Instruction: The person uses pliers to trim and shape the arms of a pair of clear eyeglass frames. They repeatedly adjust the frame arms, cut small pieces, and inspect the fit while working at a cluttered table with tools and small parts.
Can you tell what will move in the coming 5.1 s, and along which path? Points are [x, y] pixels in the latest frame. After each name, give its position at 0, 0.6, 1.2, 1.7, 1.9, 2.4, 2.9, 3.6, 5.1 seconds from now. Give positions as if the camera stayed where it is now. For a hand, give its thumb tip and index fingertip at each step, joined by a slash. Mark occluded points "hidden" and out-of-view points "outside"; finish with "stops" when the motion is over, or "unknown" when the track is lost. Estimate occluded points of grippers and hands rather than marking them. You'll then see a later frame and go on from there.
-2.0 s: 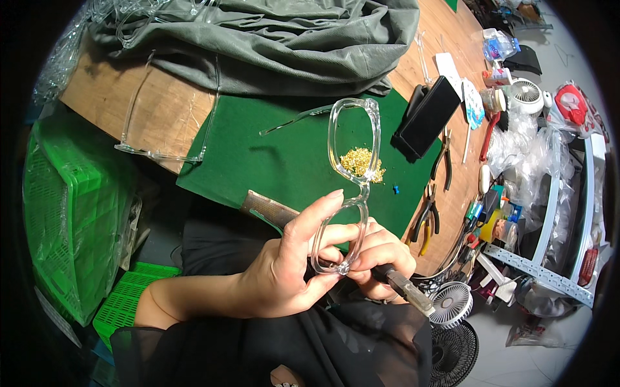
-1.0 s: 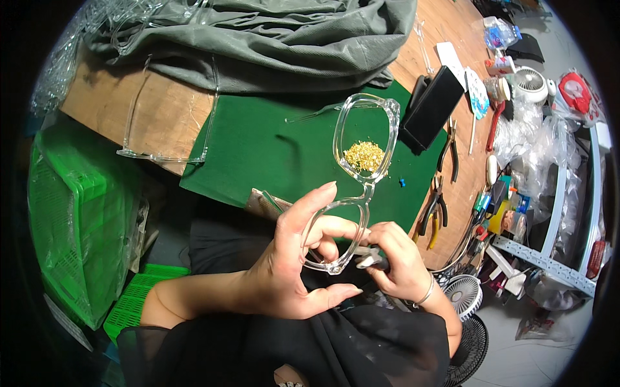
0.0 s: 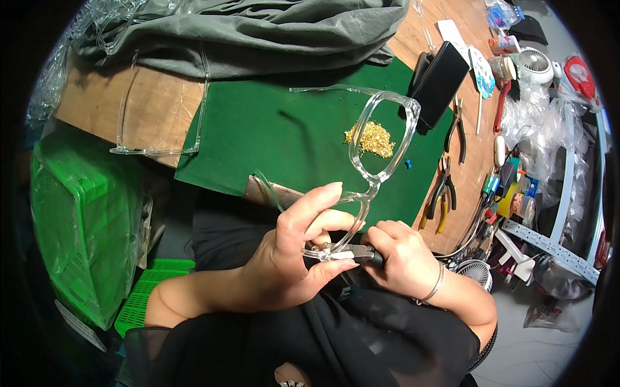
clear eyeglass frame: [371, 190] [358, 171] [336, 149] [299, 141] [287, 155] [319, 208] [316, 220] [323, 232] [335, 249]
black-handled pliers with white jaw pads: [368, 255] [375, 261] [378, 231] [347, 192] [382, 184] [364, 162] [366, 159] [377, 157] [416, 265]
left hand: [346, 263]/[333, 188] [353, 263]/[322, 161] [336, 262]/[292, 137] [303, 235]/[252, 133] [312, 259]/[257, 130] [307, 243]/[314, 268] [319, 244]/[328, 215] [335, 251]/[343, 198] [345, 289]/[364, 239]
right hand: [358, 260]/[370, 246] [355, 282]/[354, 262] [367, 247]/[363, 220] [356, 204]/[357, 165] [374, 190]/[381, 178] [360, 170]/[366, 160] [362, 169]/[367, 162] [365, 167]/[369, 159] [363, 247]/[378, 238]

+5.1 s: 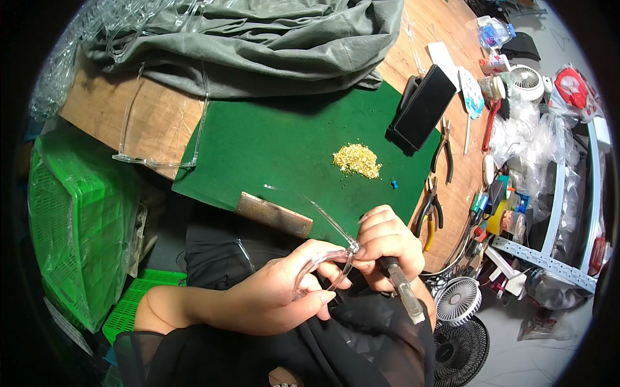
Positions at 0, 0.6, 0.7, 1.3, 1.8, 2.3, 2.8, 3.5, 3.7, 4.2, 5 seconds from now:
clear eyeglass frame: [318, 261] [316, 262] [316, 262] [317, 263] [308, 264] [309, 265] [308, 258] [304, 259] [301, 254] [290, 253] [315, 261]
black-handled pliers with white jaw pads: [395, 276] [387, 276] [389, 275] [396, 278] [369, 279] [370, 279] [364, 271] [368, 268] [370, 254] [351, 187] [396, 273]
left hand: [328, 299]/[346, 253] [325, 299]/[341, 251] [324, 298]/[339, 251] [323, 302]/[339, 257] [321, 298]/[335, 266] [324, 295]/[333, 265] [325, 287]/[329, 261] [324, 285]/[332, 254] [312, 281]/[320, 241] [306, 279]/[315, 231] [327, 296]/[341, 254]
right hand: [344, 259]/[358, 250] [341, 259]/[352, 251] [340, 258]/[352, 251] [340, 262]/[355, 252] [349, 297]/[346, 283] [347, 293]/[350, 284] [342, 287]/[359, 284] [345, 283]/[358, 278] [355, 266]/[358, 254] [346, 196]/[351, 186] [345, 253]/[356, 249]

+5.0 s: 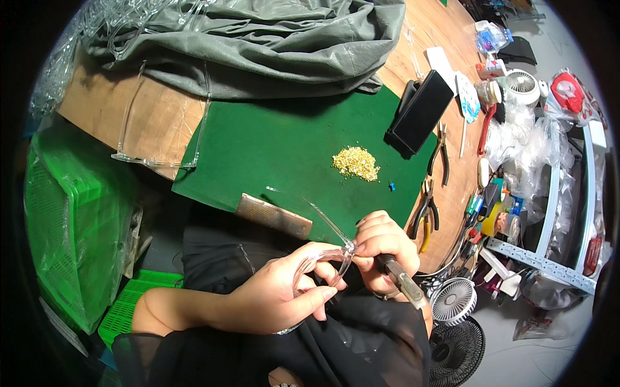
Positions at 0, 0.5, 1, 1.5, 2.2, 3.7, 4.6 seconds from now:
clear eyeglass frame: [316, 261] [318, 264] [318, 266] [316, 267] [309, 267] [313, 268] [308, 281]
black-handled pliers with white jaw pads: [396, 272] [400, 274] [399, 269] [396, 271] [369, 284] [365, 282] [367, 266]
left hand: [328, 296]/[341, 254] [329, 300]/[344, 259] [327, 301]/[342, 264] [327, 302]/[341, 263] [322, 298]/[334, 269] [324, 291]/[329, 268] [310, 293]/[328, 271]
right hand: [346, 254]/[356, 249] [346, 263]/[358, 254] [344, 264]/[357, 254] [343, 266]/[354, 255] [350, 302]/[347, 292] [341, 295]/[346, 290] [357, 273]/[358, 246]

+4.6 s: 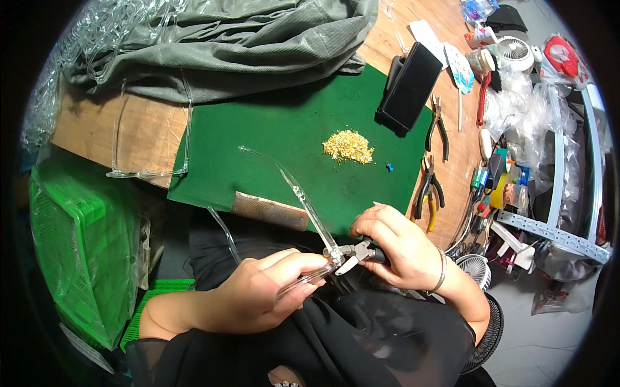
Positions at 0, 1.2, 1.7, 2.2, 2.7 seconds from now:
clear eyeglass frame: [306, 274] [281, 265] [267, 272] [262, 229] [270, 210]
black-handled pliers with white jaw pads: [368, 253] [368, 222] [358, 207] [352, 171] [361, 169]
left hand: [310, 286]/[326, 262] [299, 295]/[322, 245] [292, 284]/[318, 232] [297, 257]/[286, 234] [293, 249]/[280, 185]
right hand: [360, 262]/[356, 234] [351, 240]/[351, 215] [339, 220]/[339, 202] [346, 177]/[353, 169] [350, 179]/[353, 172]

